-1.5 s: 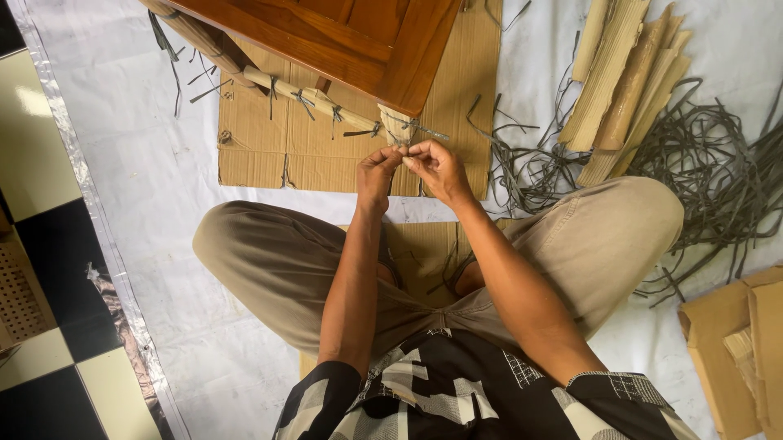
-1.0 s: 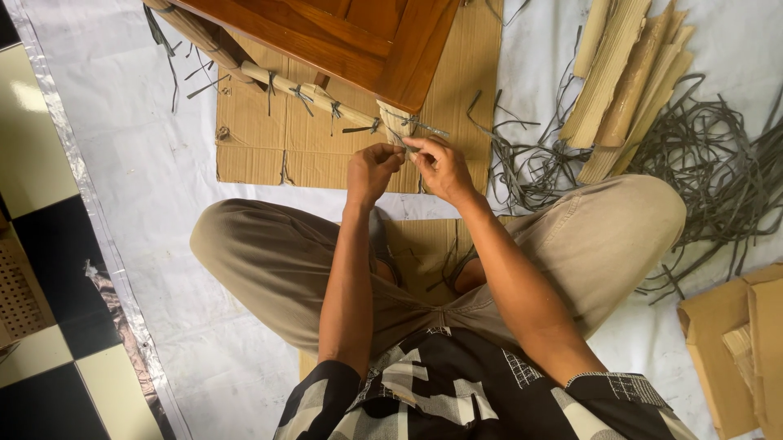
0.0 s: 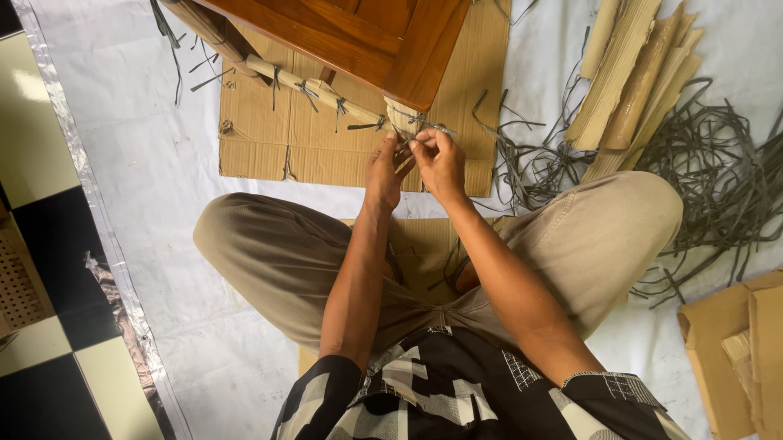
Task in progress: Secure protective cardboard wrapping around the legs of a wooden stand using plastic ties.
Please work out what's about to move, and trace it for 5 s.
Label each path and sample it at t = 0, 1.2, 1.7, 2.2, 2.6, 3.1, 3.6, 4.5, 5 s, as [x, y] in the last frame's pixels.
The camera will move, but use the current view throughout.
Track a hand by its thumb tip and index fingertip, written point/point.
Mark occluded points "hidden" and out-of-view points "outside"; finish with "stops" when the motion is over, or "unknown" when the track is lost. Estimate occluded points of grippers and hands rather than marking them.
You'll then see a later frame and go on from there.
left hand: [392, 135]/[403, 138] [400, 146]/[397, 149] [397, 143]/[394, 146] [411, 154]/[412, 154] [402, 154]/[415, 141] [407, 151]/[409, 152] [414, 138]/[413, 140] [412, 141]/[414, 142] [412, 146]/[411, 146]
right hand: [414, 144]/[418, 139] [431, 135]/[434, 133] [430, 133]/[434, 131] [428, 138]/[426, 134] [423, 144]/[423, 135] [416, 145]/[411, 137] [421, 143]/[418, 140] [420, 140]/[422, 139] [420, 142]/[414, 135]

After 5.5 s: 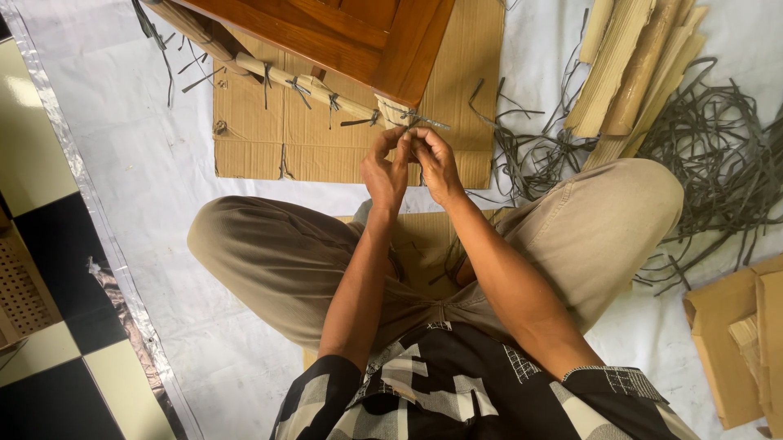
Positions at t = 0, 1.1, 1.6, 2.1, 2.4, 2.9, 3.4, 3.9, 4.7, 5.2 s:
dark gray plastic tie: [482, 116] [482, 116] [482, 116] [482, 116] [499, 116] [469, 140] [426, 168] [421, 123] [403, 123] [406, 138]
left hand: [406, 135]/[405, 133] [394, 120]/[393, 122] [413, 126]/[410, 130] [414, 134]/[412, 144] [424, 171]/[420, 173] [428, 183]/[426, 182] [427, 169]/[423, 174] [378, 114]/[378, 105] [379, 131]/[378, 131] [387, 144]/[386, 144]
right hand: [410, 136]/[402, 131] [420, 141]/[425, 143] [409, 160]/[412, 159] [490, 142]/[496, 136] [503, 143]/[500, 139] [475, 155]/[468, 153] [437, 179]/[436, 170] [458, 107]/[457, 100] [430, 126]/[428, 117] [428, 144]/[425, 139]

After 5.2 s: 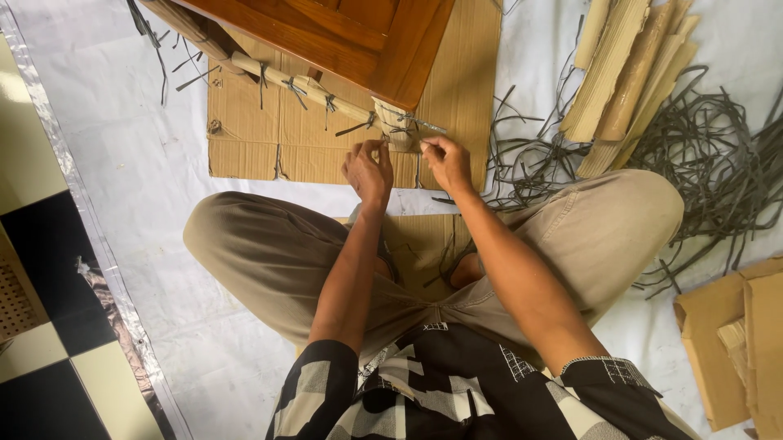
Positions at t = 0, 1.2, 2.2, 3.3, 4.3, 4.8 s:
dark gray plastic tie: [403, 142] [403, 160] [399, 155] [400, 152] [406, 142] [405, 146]
left hand: [384, 146]/[382, 146] [404, 155]/[404, 157] [398, 168]/[397, 167] [400, 163]/[400, 153] [390, 149]/[387, 159] [391, 154]/[387, 159]
right hand: [424, 147]/[422, 143] [423, 153]/[415, 151] [409, 160]/[402, 156] [410, 159]/[403, 153] [426, 141]/[430, 141] [425, 152]/[423, 147]

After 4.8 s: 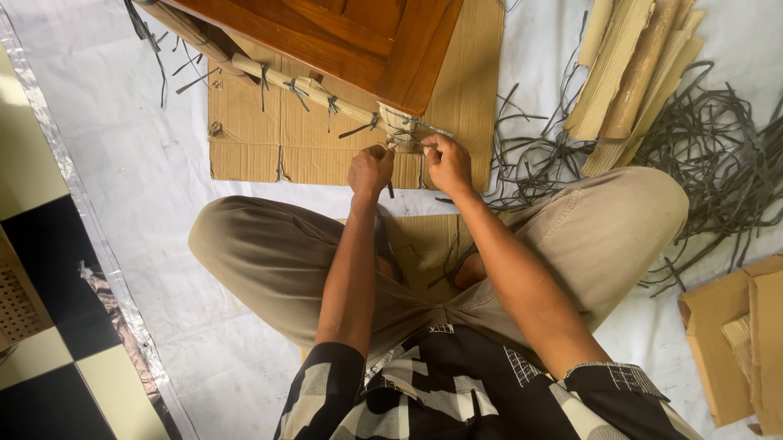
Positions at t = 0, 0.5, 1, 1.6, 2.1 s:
left hand: [391, 153]/[387, 157] [408, 164]/[406, 170] [395, 141]/[395, 146] stops
right hand: [426, 151]/[424, 145] [413, 156]/[403, 146] [409, 150]/[407, 148] [408, 146]/[409, 145] [405, 151]/[401, 144]

